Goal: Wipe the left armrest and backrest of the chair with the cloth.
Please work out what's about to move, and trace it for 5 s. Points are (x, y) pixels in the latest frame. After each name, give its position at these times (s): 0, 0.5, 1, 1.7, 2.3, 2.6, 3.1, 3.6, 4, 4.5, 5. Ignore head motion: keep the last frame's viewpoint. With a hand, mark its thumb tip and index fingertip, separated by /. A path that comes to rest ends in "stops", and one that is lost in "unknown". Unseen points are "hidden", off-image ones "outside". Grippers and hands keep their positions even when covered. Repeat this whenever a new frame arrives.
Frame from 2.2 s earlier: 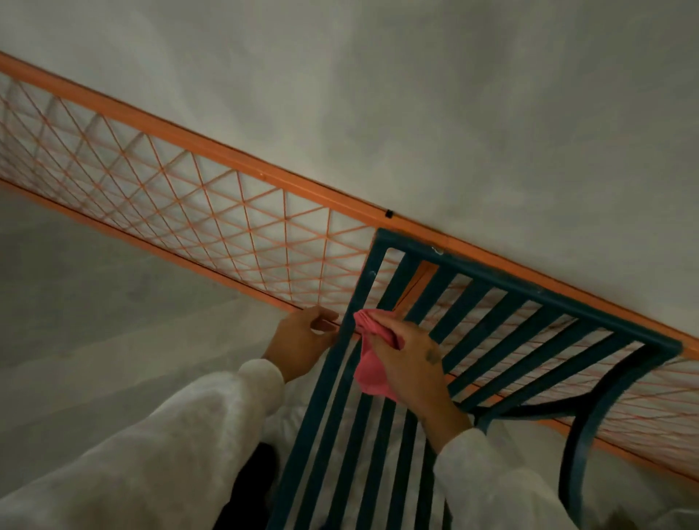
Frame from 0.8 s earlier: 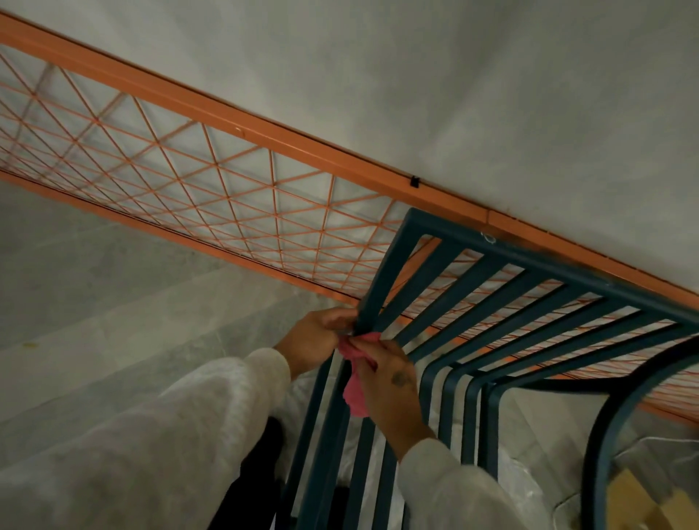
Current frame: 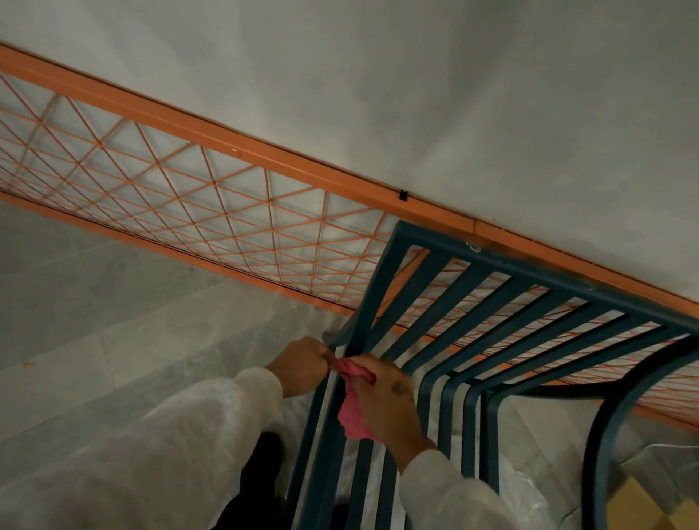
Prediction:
pink cloth: (354, 398) (421, 266) (407, 233) (426, 242) (412, 244) (505, 275) (458, 258) (443, 248) (462, 250) (495, 266) (515, 276)
left hand: (322, 366)/(339, 367) (387, 264)/(395, 229) (395, 248)/(402, 234) (393, 249)/(400, 232) (398, 250)/(401, 235) (438, 244)/(451, 233) (449, 244)/(456, 233) (443, 244)/(457, 231) (441, 244)/(449, 237) (433, 243)/(439, 239) (437, 243)/(440, 239)
right hand: (356, 372)/(342, 358) (415, 254)/(430, 220) (412, 251)/(410, 210) (434, 257)/(436, 216) (415, 258)/(411, 217) (531, 243)/(538, 216) (454, 277)/(461, 226) (434, 263)/(453, 214) (450, 259)/(471, 220) (488, 269)/(496, 233) (528, 268)/(533, 243)

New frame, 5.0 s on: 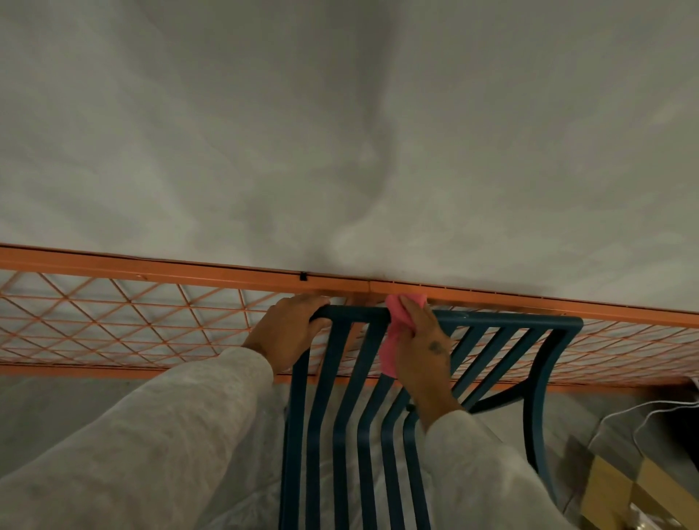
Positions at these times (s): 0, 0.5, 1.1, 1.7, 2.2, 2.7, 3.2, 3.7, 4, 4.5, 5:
pink cloth: (399, 326) (408, 334) (414, 335) (403, 338) (395, 357) (498, 330) (531, 333) (473, 337) (528, 328) (529, 340) (447, 328)
left hand: (330, 316)/(333, 311) (328, 316)/(331, 312) (329, 316)/(332, 310) (330, 317)/(332, 316) (343, 322)/(350, 311) (426, 315)/(426, 311) (425, 316)/(423, 310) (422, 315)/(425, 308) (422, 314)/(423, 309) (420, 315)/(421, 303) (420, 316)/(426, 309)
right hand: (405, 317)/(405, 295) (413, 320)/(408, 295) (423, 319)/(420, 295) (413, 326)/(404, 300) (398, 342)/(392, 316) (498, 322)/(496, 301) (529, 335)/(527, 309) (473, 339)/(461, 311) (524, 333)/(524, 304) (528, 334)/(512, 315) (444, 343)/(446, 309)

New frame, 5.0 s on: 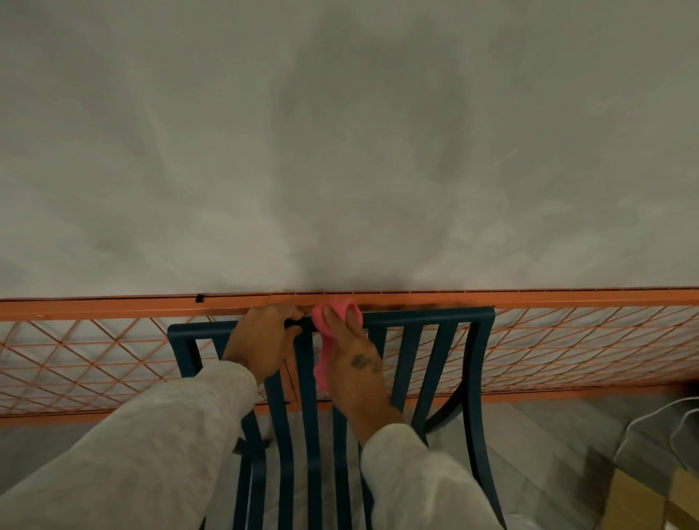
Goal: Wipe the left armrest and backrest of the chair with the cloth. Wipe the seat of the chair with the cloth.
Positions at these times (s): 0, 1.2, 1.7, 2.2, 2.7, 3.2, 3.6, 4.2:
pink cloth: (329, 333) (475, 327) (466, 400) (469, 413) (487, 342) outside outside outside
left hand: (297, 324)/(306, 316) (376, 329)/(397, 305) (401, 327)/(414, 299) (400, 326)/(410, 300) (399, 343)/(408, 325) outside outside outside
right hand: (327, 350)/(325, 314) (478, 323)/(481, 293) (482, 374)/(472, 373) (480, 389)/(478, 377) (486, 323)/(492, 289) outside/(413, 497) outside outside

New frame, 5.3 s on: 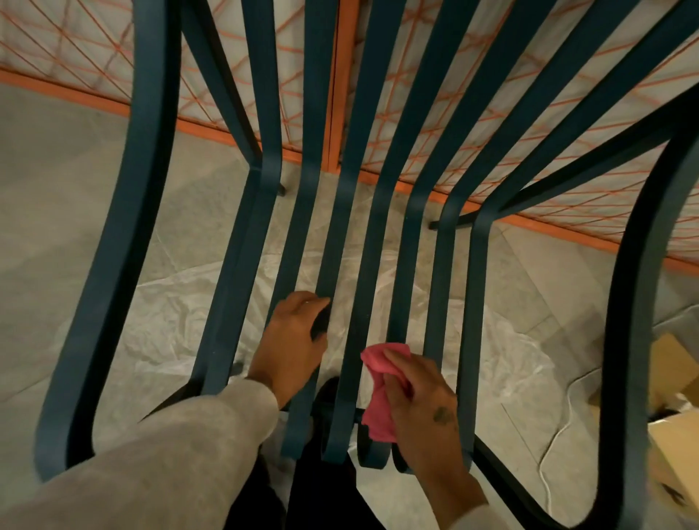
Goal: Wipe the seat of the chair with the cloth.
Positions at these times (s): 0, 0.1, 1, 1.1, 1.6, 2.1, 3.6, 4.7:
pink cloth: (381, 389) (358, 387) (366, 291) (357, 340) (303, 368) (344, 223) (300, 233) (217, 375)
left hand: (328, 330)/(329, 294) (321, 342)/(321, 299) (316, 343)/(320, 300) (315, 344)/(320, 300) (270, 343)/(270, 304) (264, 341)/(269, 304) (225, 345)/(222, 318) (167, 356)/(200, 360)
right hand: (388, 373)/(387, 355) (357, 374)/(352, 358) (362, 277)/(361, 255) (351, 334)/(351, 308) (295, 359)/(285, 344) (344, 206)/(331, 199) (296, 237)/(298, 214) (211, 387)/(197, 355)

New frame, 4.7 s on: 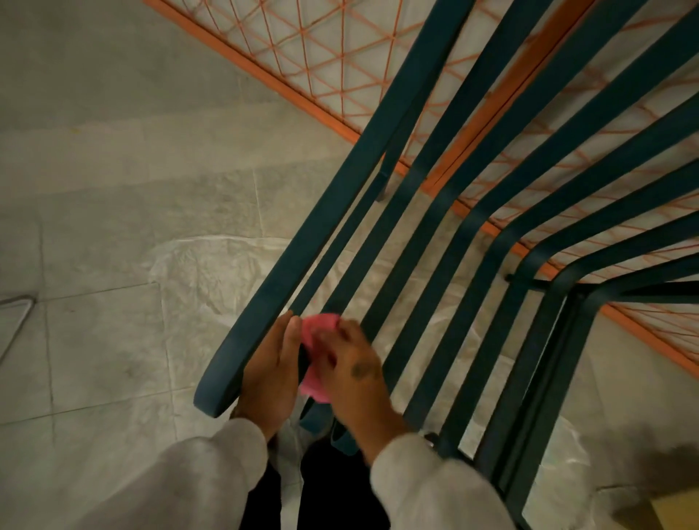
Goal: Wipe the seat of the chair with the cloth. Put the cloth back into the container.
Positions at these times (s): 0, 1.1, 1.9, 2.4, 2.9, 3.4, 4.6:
pink cloth: (317, 352) (508, 305) (502, 407) hidden hidden hidden (492, 494)
left hand: (295, 321)/(313, 333) (414, 327)/(424, 288) (435, 346)/(443, 300) unknown
right hand: (308, 360)/(306, 327) (514, 283)/(511, 267) (490, 377)/(482, 366) unknown

